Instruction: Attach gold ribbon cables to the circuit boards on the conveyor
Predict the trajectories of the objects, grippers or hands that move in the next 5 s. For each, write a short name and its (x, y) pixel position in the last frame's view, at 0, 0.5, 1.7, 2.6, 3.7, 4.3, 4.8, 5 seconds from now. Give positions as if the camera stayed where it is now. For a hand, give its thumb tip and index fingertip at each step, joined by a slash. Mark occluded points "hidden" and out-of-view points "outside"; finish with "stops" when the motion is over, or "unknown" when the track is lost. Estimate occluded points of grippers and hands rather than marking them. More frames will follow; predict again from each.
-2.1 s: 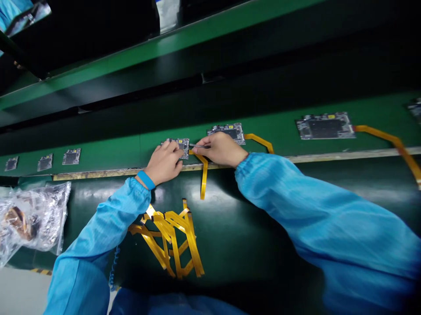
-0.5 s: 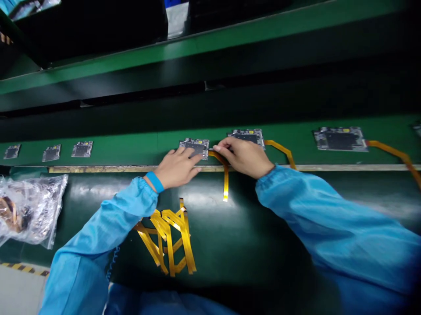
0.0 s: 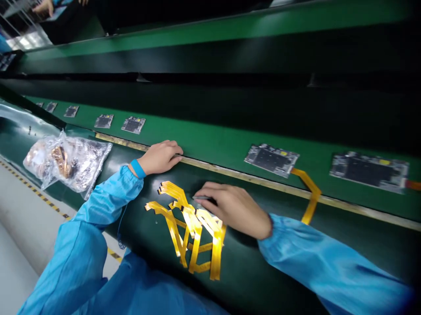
gold ribbon cable: hidden (178, 196) (176, 200) (177, 154) (188, 156) (192, 158) (199, 162) (202, 163)
metal tweezers: (203, 199) (174, 188) (183, 183) (181, 131) (191, 133) (197, 135) (200, 136) (203, 137)
circuit board: (133, 125) (133, 125) (150, 128) (150, 130) (160, 132) (165, 133) (171, 135) (173, 135)
left hand: (179, 157)/(181, 157) (163, 158)/(166, 157) (158, 134)/(156, 130) (157, 143)/(162, 139) (168, 149)/(173, 142) (187, 156)/(186, 139) (193, 158)/(190, 141) (196, 159)/(193, 141)
right hand: (198, 197)/(194, 199) (170, 191)/(171, 188) (170, 188)/(172, 191) (170, 135)/(174, 137) (180, 138)/(185, 139) (186, 138)/(190, 140) (192, 137)/(192, 139) (194, 138)/(196, 141)

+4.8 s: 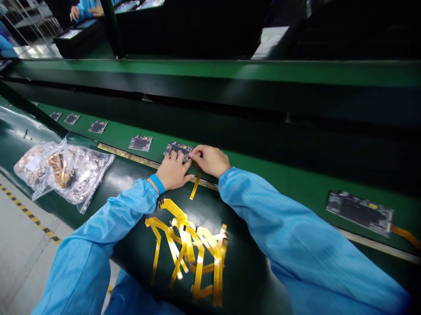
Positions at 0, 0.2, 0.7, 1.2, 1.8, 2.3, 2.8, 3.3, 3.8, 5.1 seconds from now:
gold ribbon cable: (197, 179) (200, 180) (280, 200) stops
gold ribbon cable: hidden hidden hidden (178, 215) (186, 180) (180, 170) (187, 172) (193, 173) (196, 176) (216, 174)
metal tweezers: (198, 154) (201, 156) (190, 175) (175, 197) (189, 161) (183, 150) (188, 151) (192, 152) (195, 154) (187, 201)
circuit board: (178, 152) (180, 153) (243, 166) stops
circuit board: (140, 143) (140, 143) (140, 143) (153, 148) (160, 147) (161, 150) (166, 151) (171, 152) (174, 154) (190, 156)
left hand: (192, 175)/(189, 158) (195, 176)/(192, 159) (174, 162)/(176, 160) (156, 152)/(156, 152) (162, 151)/(162, 151) (162, 159)/(166, 158) (164, 161)/(169, 160) (170, 164)/(173, 162) (188, 173)/(187, 160) (182, 174)/(172, 182)
right hand: (191, 155)/(190, 156) (193, 156)/(194, 158) (183, 179)/(183, 177) (166, 201)/(170, 203) (174, 163)/(177, 167) (175, 152)/(176, 154) (180, 154)/(181, 155) (183, 155)/(184, 157) (188, 157)/(188, 158) (179, 198)/(182, 201)

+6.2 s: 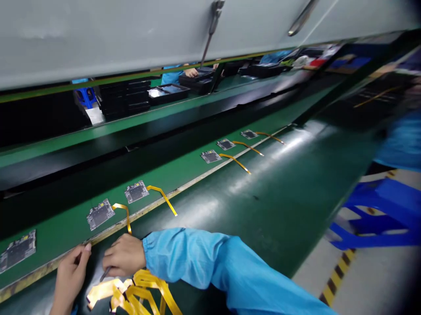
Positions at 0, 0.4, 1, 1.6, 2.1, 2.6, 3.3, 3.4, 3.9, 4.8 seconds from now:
gold ribbon cable: hidden hidden hidden hidden hidden outside outside (129, 310) (106, 253) (107, 236)
metal tweezers: (105, 274) (105, 275) (107, 274) (123, 270) (118, 281) (136, 310) (128, 276) (123, 264) (106, 232) (107, 212)
left hand: (92, 247)/(87, 261) (93, 247)/(88, 261) (92, 244)/(88, 262) (100, 243)/(94, 265) (104, 238)/(98, 259) (105, 237)/(98, 257) (104, 239)/(96, 260) (104, 238)/(98, 258) (108, 244)/(121, 258) (95, 237)/(98, 240)
right hand: (101, 276)/(106, 269) (102, 278)/(106, 270) (105, 276)/(109, 271) (116, 272)/(119, 276) (111, 292)/(114, 291) outside/(133, 311) (119, 296)/(134, 284) (115, 280)/(130, 269) (96, 244)/(116, 236) (95, 225)/(107, 220)

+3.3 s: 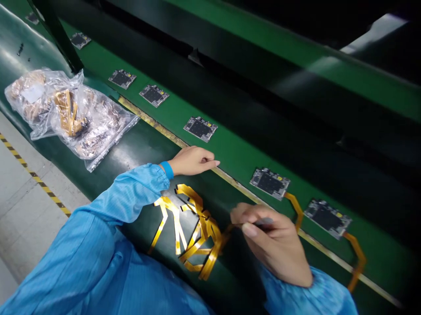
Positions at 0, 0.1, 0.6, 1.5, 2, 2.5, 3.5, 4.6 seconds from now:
gold ribbon cable: (225, 234) (228, 230) (233, 179) (235, 168) (244, 170) (241, 176) (247, 181) (251, 184)
metal tweezers: (258, 222) (271, 214) (275, 173) (269, 153) (260, 151) (257, 154) (258, 155) (266, 160)
circuit board: (200, 129) (200, 129) (200, 129) (200, 129) (254, 133) (284, 153) (290, 154) (295, 159)
left hand: (219, 162)/(199, 165) (219, 162)/(200, 166) (242, 176)/(237, 197) (217, 153)/(216, 158) (225, 142)/(221, 140) (230, 149)/(231, 152) (231, 163)/(235, 159) (253, 195)/(244, 176)
right hand: (238, 219)/(241, 225) (255, 212)/(255, 218) (266, 170)/(260, 183) (255, 150)/(243, 156) (247, 147)/(241, 153) (248, 153)/(243, 156) (252, 156)/(245, 159) (258, 159)/(250, 163)

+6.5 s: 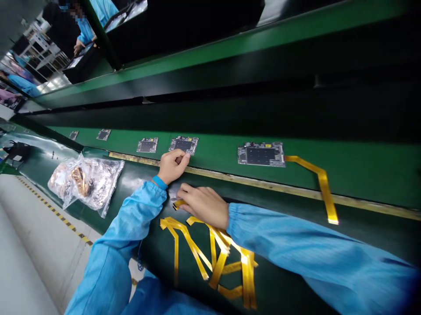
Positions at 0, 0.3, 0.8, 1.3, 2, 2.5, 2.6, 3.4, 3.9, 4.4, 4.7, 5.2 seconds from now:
gold ribbon cable: (184, 206) (197, 207) (232, 184) (238, 172) (237, 170) (245, 172) (246, 173) (261, 175) (271, 175) (283, 181) (296, 187) (333, 177)
metal tweezers: (178, 199) (186, 202) (228, 162) (236, 145) (236, 145) (243, 147) (245, 147) (256, 147) (269, 146) (275, 150) (286, 149) (184, 204)
circuit board: (184, 145) (184, 145) (201, 144) (210, 142) (215, 144) (220, 144) (221, 145) (231, 146) (235, 147) (240, 148) (251, 150) (264, 153)
left hand: (191, 151)/(182, 164) (189, 151)/(182, 162) (197, 148)/(195, 151) (208, 149)/(204, 149) (206, 163)/(211, 155) (212, 166)/(217, 157) (214, 167)/(218, 157) (235, 173)/(236, 157) (258, 177)/(249, 154) (270, 181)/(259, 155) (255, 173)/(258, 158) (185, 159)/(187, 157)
right hand: (182, 205)/(181, 202) (179, 207)/(184, 208) (211, 165)/(210, 169) (223, 149)/(225, 153) (224, 149)/(225, 151) (232, 149)/(232, 152) (234, 150)/(233, 152) (244, 150)/(244, 154) (251, 147)/(253, 154) (260, 150)/(261, 154) (270, 149)/(268, 153) (186, 205)/(181, 206)

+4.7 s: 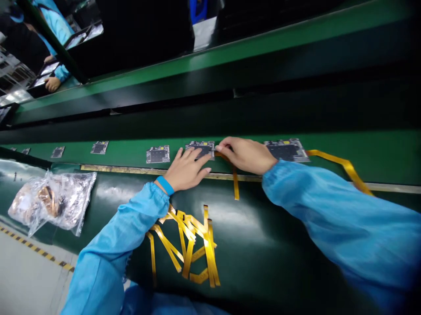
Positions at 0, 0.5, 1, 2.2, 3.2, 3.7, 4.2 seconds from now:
gold ribbon cable: (235, 176) (251, 165) stops
gold ribbon cable: hidden (164, 212) (169, 215) (207, 176) (217, 176) (229, 179) (235, 179)
metal tweezers: (225, 147) (157, 207) (153, 207) (205, 150) (214, 151) (224, 152) (229, 152)
circuit board: (200, 151) (209, 152) stops
circuit board: (158, 155) (158, 155) (165, 157) (189, 154) (204, 153) (214, 152) (215, 152)
left hand: (206, 169)/(208, 156) (154, 165)/(156, 162) (161, 159)/(162, 157) (181, 160)/(184, 161) (188, 161)/(192, 163) (202, 172)/(205, 164) (225, 178)/(217, 161)
right hand: (215, 148)/(215, 151) (158, 207)/(155, 208) (151, 206)/(149, 209) (197, 153)/(203, 160) (206, 154)/(208, 159) (215, 155)/(214, 159) (220, 155)/(219, 158)

